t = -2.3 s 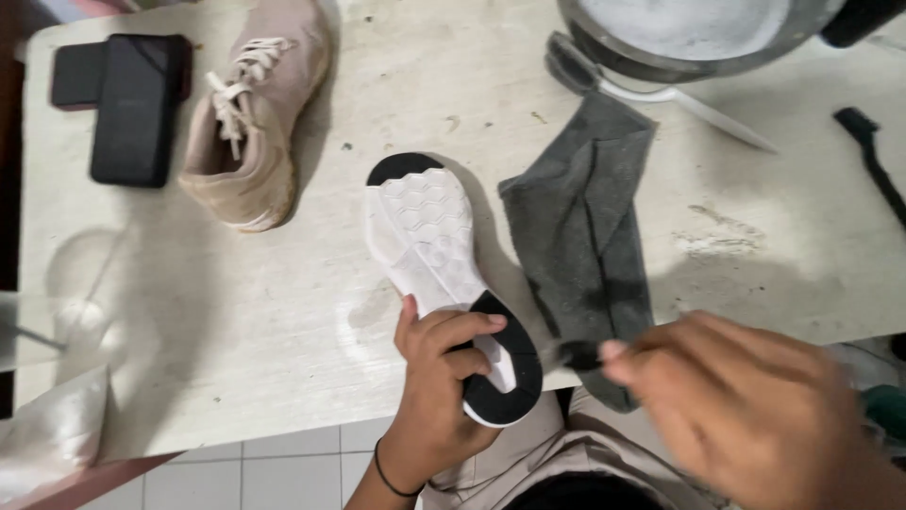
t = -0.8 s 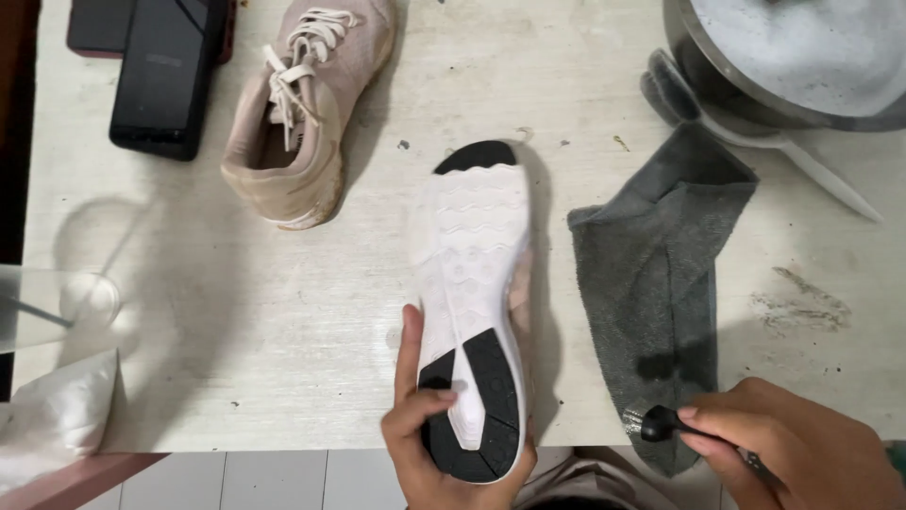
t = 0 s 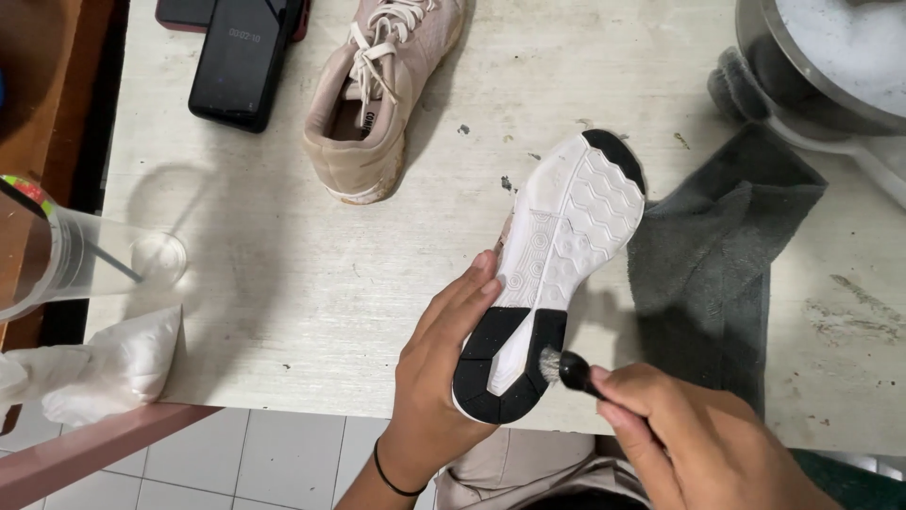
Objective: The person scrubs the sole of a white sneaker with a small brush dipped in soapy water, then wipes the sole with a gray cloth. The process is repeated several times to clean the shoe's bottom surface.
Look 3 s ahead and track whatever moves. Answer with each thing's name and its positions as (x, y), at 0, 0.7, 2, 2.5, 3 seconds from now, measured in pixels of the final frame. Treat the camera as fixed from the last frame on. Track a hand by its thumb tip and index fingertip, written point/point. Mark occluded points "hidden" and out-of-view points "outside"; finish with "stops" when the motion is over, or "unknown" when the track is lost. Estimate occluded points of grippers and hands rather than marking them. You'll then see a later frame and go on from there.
small black brush with curved handle: (612, 390) (622, 433) (589, 446) (592, 439) (767, 428)
left hand: (534, 365)/(495, 283) (534, 381)/(495, 293) (523, 380)/(477, 292) (523, 382)/(473, 292) (529, 399)/(484, 299)
right hand: (607, 426)/(600, 378) (640, 475)/(633, 459) (612, 482)/(601, 469) (622, 500)/(601, 452) (730, 426)/(745, 428)

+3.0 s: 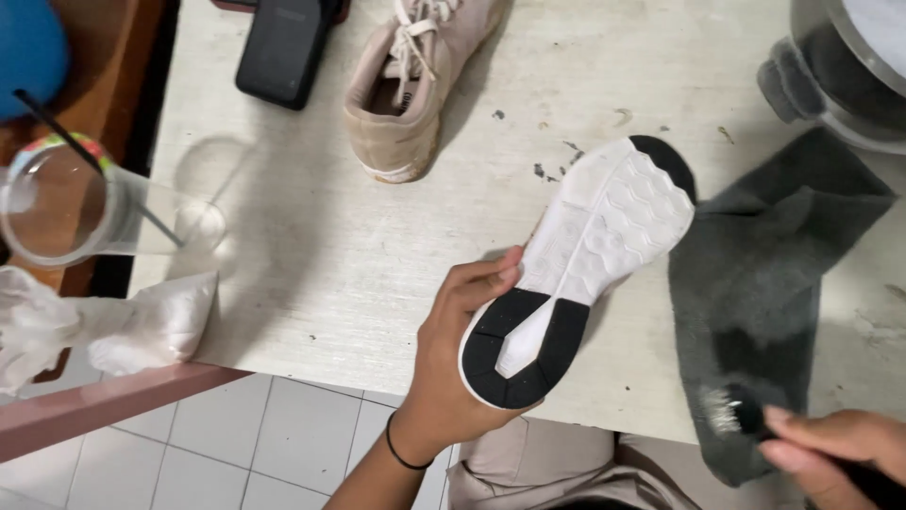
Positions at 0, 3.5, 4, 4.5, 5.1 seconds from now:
pink sneaker with white and black sole: (575, 266) hidden (532, 252) (545, 261) (566, 265)
small black brush with curved handle: (800, 442) hidden hidden (739, 377) (673, 380)

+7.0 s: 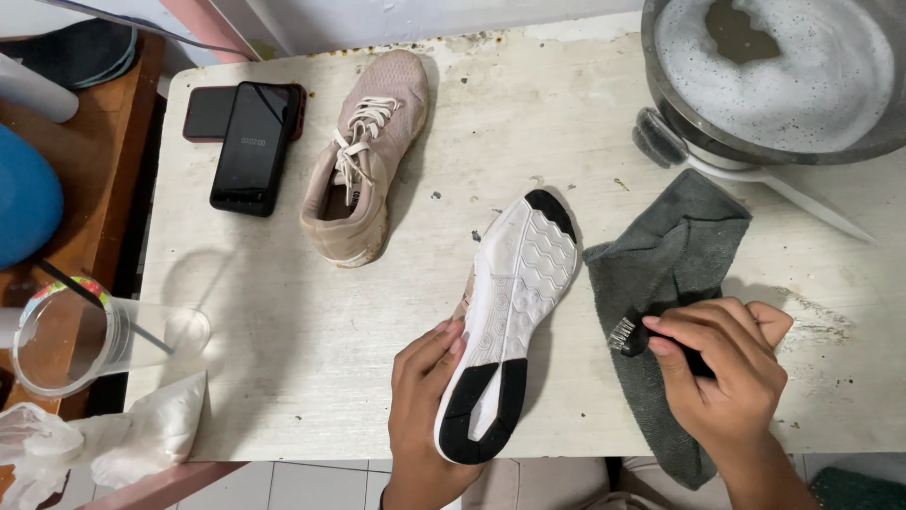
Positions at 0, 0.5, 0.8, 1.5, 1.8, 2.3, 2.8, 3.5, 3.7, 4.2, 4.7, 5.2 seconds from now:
pink sneaker with white and black sole: (505, 320) (521, 321) (523, 322) (527, 321) (526, 323) (518, 323) (518, 319) (512, 322) (513, 320) (509, 322) stops
small black brush with curved handle: (685, 344) (614, 374) (624, 346) (589, 366) (574, 388) (577, 380) (629, 355) (618, 387) (642, 361) (624, 383) (818, 302) (705, 343)
left hand: (497, 415)/(463, 342) (511, 396)/(483, 347) (507, 394)/(490, 352) (508, 389)/(497, 355) (504, 391)/(496, 355) (499, 390)/(491, 356) (495, 386)/(497, 355) (495, 392)/(500, 358) (484, 389)/(499, 358) (490, 398)/(494, 359) (499, 397)/(469, 353) (484, 407)/(450, 347)
right hand: (652, 331)/(648, 326) (582, 374)/(586, 382) (575, 352)/(580, 357) (555, 367)/(568, 371) (546, 375)/(558, 381) (545, 372)/(555, 374) (536, 383)/(550, 394) (543, 403)/(552, 412) (532, 391)/(541, 388) (544, 402)/(547, 414) (789, 300)/(778, 297) (680, 323)/(681, 335)

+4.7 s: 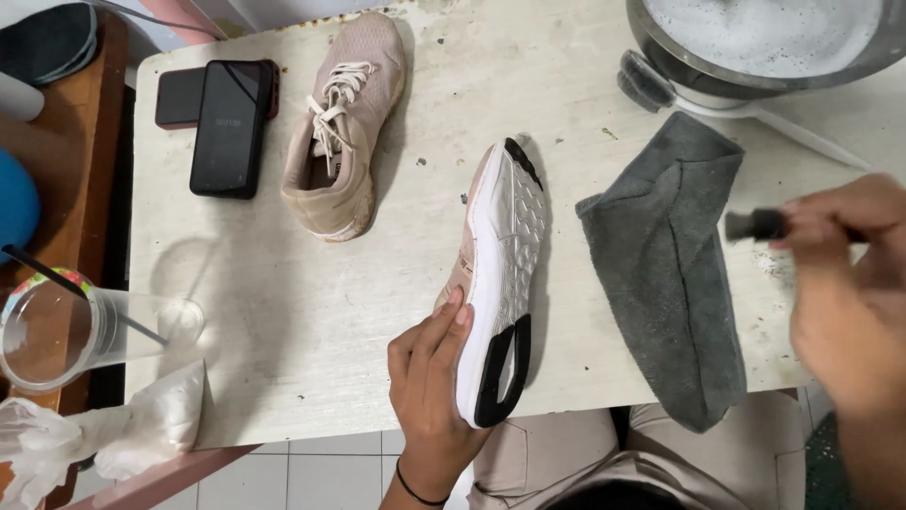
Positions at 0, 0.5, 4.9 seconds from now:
pink sneaker with white and black sole: (497, 278) (496, 282) (483, 296)
small black brush with curved handle: (814, 227) (703, 285) (864, 361)
left hand: (498, 355)/(464, 313) (484, 367)/(444, 308) (456, 377)/(414, 314)
right hand: (784, 228)/(773, 227) (676, 267)/(678, 279) (870, 389)/(864, 328)

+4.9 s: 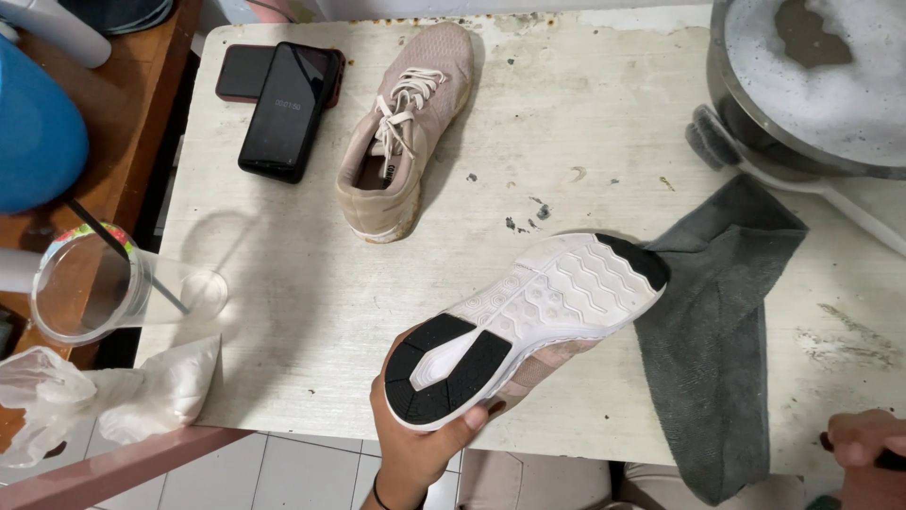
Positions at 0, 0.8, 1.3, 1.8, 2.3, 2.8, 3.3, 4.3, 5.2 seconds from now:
pink sneaker with white and black sole: (524, 326) (524, 335) (515, 320) (501, 331) (518, 326) (529, 342) (546, 349) (580, 370) (572, 360)
small black brush with curved handle: (885, 456) hidden hidden hidden (729, 444) (730, 428) (717, 442) (604, 486) (602, 453)
left hand: (485, 405)/(448, 331) (427, 401)/(418, 333) (466, 402)/(439, 333) (488, 421)/(428, 328) (511, 413)/(447, 332) (510, 410)/(468, 357) (527, 423)/(493, 367) (536, 425)/(558, 420) (542, 421)/(547, 412)

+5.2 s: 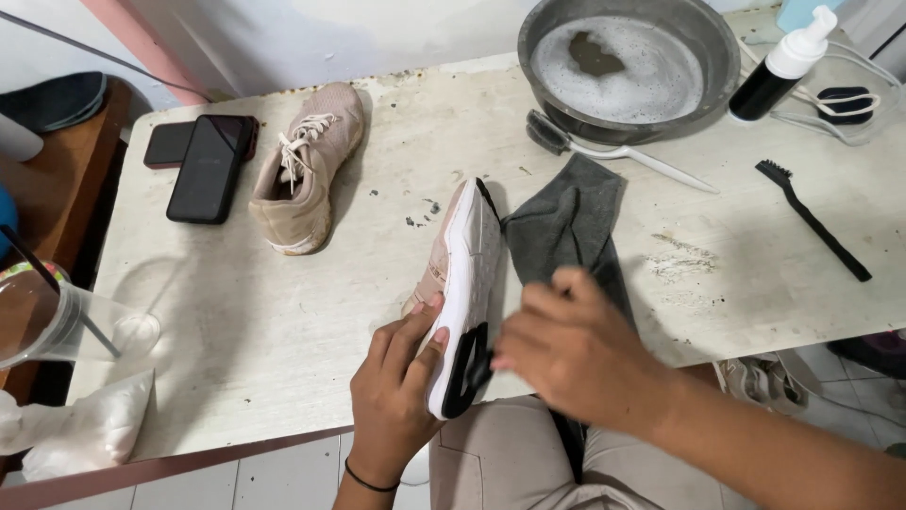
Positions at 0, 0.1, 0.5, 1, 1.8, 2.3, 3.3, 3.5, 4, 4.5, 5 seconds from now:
small black brush with curved handle: (495, 361) (504, 347) (499, 368) (499, 348) (548, 276) (559, 260) (746, 286) stops
gray cloth: (569, 244) (569, 244) (569, 244) (569, 244) (569, 244) (569, 244) (569, 244) (581, 280) (537, 297) (532, 299) (521, 326)
left hand: (447, 353)/(443, 335) (445, 353)/(443, 337) (470, 359)/(440, 330) (459, 353)/(443, 333) (464, 360)/(433, 329) (452, 358)/(422, 323) (442, 358)/(418, 312) (455, 351)/(426, 314) (457, 355)/(429, 319) (462, 358)/(423, 315) (460, 360)/(420, 318)
right hand: (492, 343)/(505, 333) (492, 349)/(510, 343) (488, 351)/(510, 345) (486, 331)/(520, 340) (484, 331)/(493, 321) (482, 314)/(495, 307) (722, 347)/(725, 348) (644, 391)/(648, 384) (539, 378)/(542, 371) (453, 387)/(468, 374) (465, 415)/(468, 396)

